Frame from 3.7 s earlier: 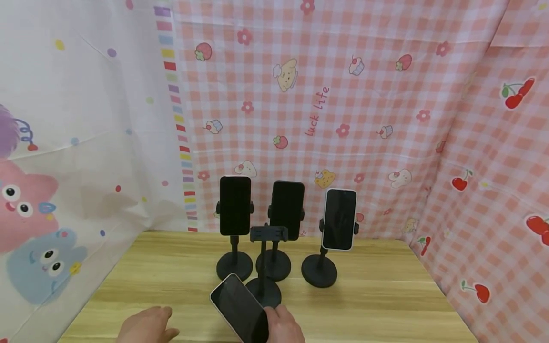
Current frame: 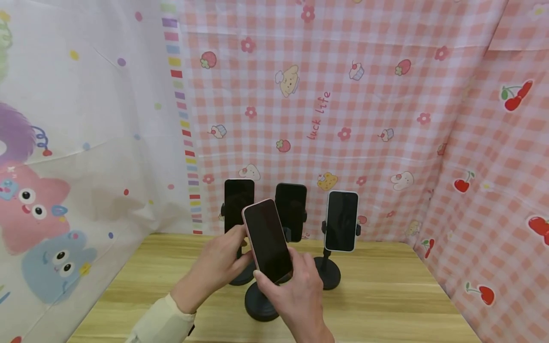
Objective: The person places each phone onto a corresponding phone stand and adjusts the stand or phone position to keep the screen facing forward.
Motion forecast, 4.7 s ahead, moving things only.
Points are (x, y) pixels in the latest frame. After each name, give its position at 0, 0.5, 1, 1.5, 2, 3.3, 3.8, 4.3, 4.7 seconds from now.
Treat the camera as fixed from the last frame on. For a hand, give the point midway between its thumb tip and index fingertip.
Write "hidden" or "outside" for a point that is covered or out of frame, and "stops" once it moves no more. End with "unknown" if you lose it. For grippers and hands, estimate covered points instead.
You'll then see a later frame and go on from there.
pink-edged smartphone: (269, 241) (269, 240) (273, 238) (277, 236) (279, 235) stops
left hand: (256, 238) (259, 238) (263, 240) (265, 242) (269, 243) (270, 242) (271, 236) (267, 228) (266, 231)
right hand: (269, 256) (269, 254) (272, 252) (276, 251) (277, 250) stops

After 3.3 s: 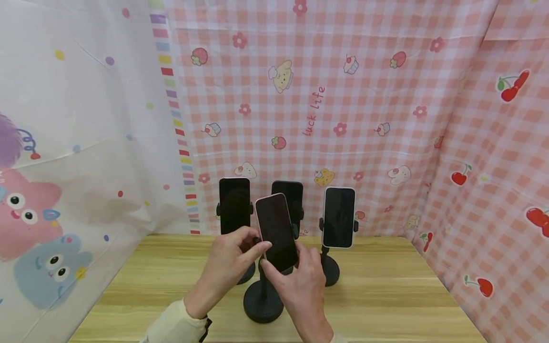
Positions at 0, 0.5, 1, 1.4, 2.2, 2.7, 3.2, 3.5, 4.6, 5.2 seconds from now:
pink-edged smartphone: (277, 232) (277, 231) (278, 231) (277, 231) (275, 232) (273, 232) (270, 232) (266, 232) (259, 233) (259, 234)
left hand: (266, 241) (267, 235) (263, 227) (262, 230) (262, 230) (260, 230) (257, 228) (253, 228) (247, 232) (247, 233)
right hand: (276, 248) (275, 245) (275, 245) (275, 246) (278, 245) (287, 234) (284, 226) (278, 228) (271, 230) (269, 229)

